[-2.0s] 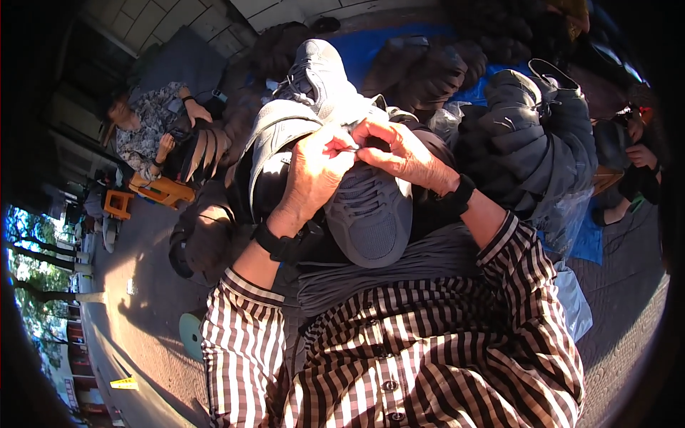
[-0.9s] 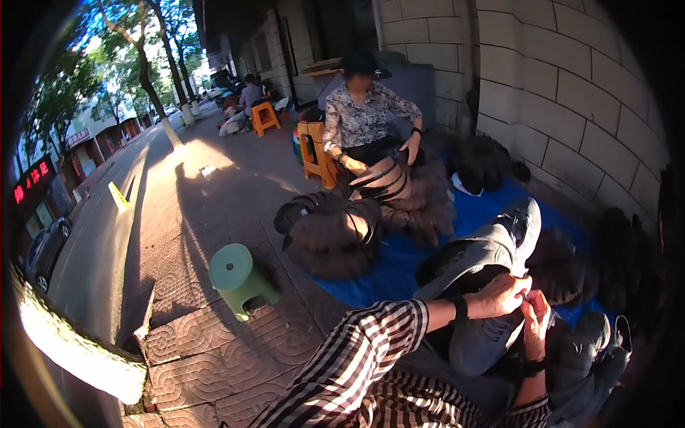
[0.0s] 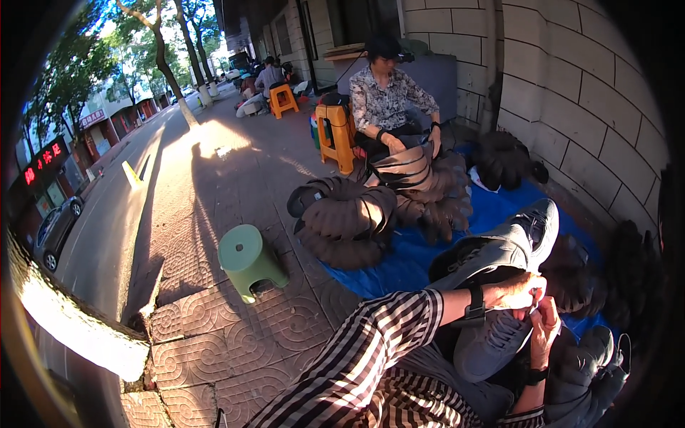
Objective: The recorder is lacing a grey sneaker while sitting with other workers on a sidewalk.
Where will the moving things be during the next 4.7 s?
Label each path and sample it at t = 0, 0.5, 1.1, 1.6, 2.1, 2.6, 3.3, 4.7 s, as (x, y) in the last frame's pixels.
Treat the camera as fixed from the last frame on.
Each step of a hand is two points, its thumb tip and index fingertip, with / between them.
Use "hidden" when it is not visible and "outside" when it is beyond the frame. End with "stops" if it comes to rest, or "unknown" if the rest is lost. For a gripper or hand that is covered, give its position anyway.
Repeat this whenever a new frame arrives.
laced grey sneaker upper: (495, 338) (492, 326) (491, 331) (492, 330) (501, 333) (482, 320) (481, 321) (460, 298)
stack of laced grey sneaker uppers: (482, 262) (482, 262) (482, 262) (482, 262) (482, 262) (494, 243) (486, 242) (501, 254)
left hand: (528, 301)/(535, 300) (515, 288)/(525, 289) (518, 287)/(527, 286) (519, 295)/(527, 289) (523, 300)/(525, 294) (483, 252)/(490, 216) (494, 232)/(506, 223) (478, 265)/(508, 256)
right hand: (534, 312)/(535, 304) (522, 303)/(527, 288) (520, 303)/(525, 293) (530, 297)/(533, 292) (549, 299)/(556, 292) (524, 323)/(528, 318) (514, 323)/(522, 321) (493, 290)/(499, 274)

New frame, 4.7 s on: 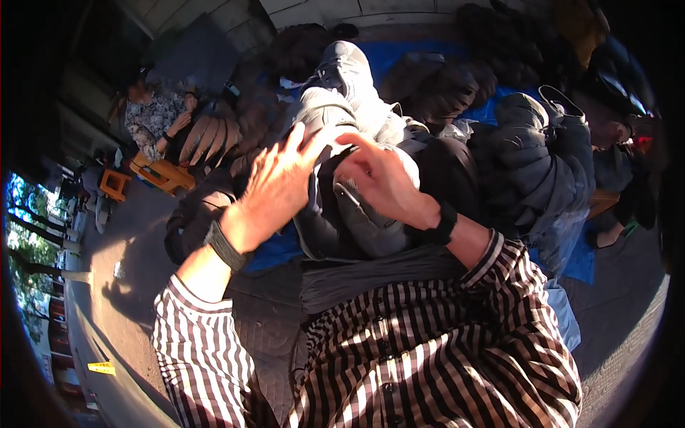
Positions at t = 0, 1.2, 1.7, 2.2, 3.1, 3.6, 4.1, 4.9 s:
laced grey sneaker upper: (319, 209) (283, 182) hidden hidden hidden hidden hidden hidden
stack of laced grey sneaker uppers: (319, 134) (298, 136) (284, 126) (257, 138) (251, 139) (234, 159) (286, 102) (295, 111)
stack of unlaced grey sneaker uppers: (375, 214) (384, 197) (364, 198) (348, 203) (344, 205) (332, 231) (348, 201) (375, 187)
left hand: (305, 165)/(324, 130) (353, 160)/(344, 171) (393, 312)/(396, 302) (276, 166)/(283, 160) (274, 176)/(279, 167) (241, 219)/(247, 207) (284, 153)/(293, 142) (334, 140)/(329, 129)
right hand: (346, 171)/(338, 150) (405, 139)/(399, 140) (402, 173)/(399, 175) (389, 183)/(394, 183) (393, 170)/(403, 161) (384, 217)/(397, 220) (402, 191)/(395, 199) (413, 238)/(415, 212)

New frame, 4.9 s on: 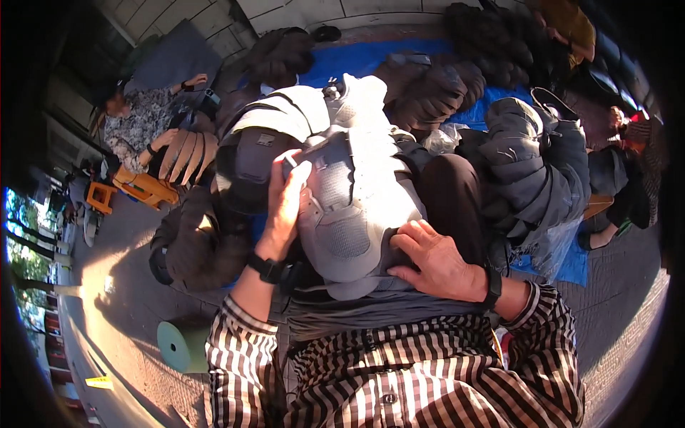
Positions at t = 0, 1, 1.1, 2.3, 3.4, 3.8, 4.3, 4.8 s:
stack of laced grey sneaker uppers: (265, 134) (273, 126) (278, 117) (277, 133) stops
grey shoelace: hidden hidden hidden hidden (360, 281) (337, 280) (349, 257) (357, 280)
left hand: (308, 163)/(303, 151) (300, 155)/(306, 132) (304, 154)/(309, 128) (302, 156)/(311, 149) (318, 297)/(318, 288) (179, 302)/(179, 285) (93, 338)/(94, 322) (95, 389)/(83, 371)
right hand: (397, 264)/(397, 238) (350, 162)/(350, 140) (350, 164)/(350, 141) (394, 173)/(385, 152) (406, 285)/(405, 277) (495, 249)/(486, 241) (514, 188)/(519, 184) (514, 165)/(514, 160)

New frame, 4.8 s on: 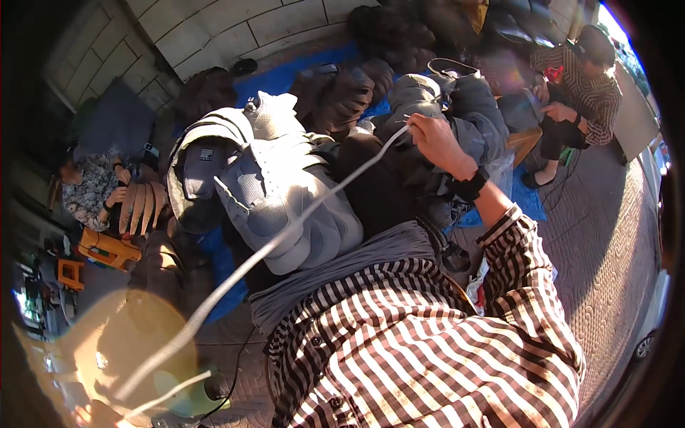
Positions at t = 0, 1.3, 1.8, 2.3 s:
grey shoelace: (273, 244) (278, 219) (280, 204) (279, 198)
left hand: (102, 426)/(89, 412) (275, 216)/(272, 200) (239, 218)/(223, 199) (270, 221)/(226, 197)
right hand: (410, 127)/(410, 123) (283, 211)/(279, 209) (288, 209)/(287, 206) (286, 199)/(281, 195)

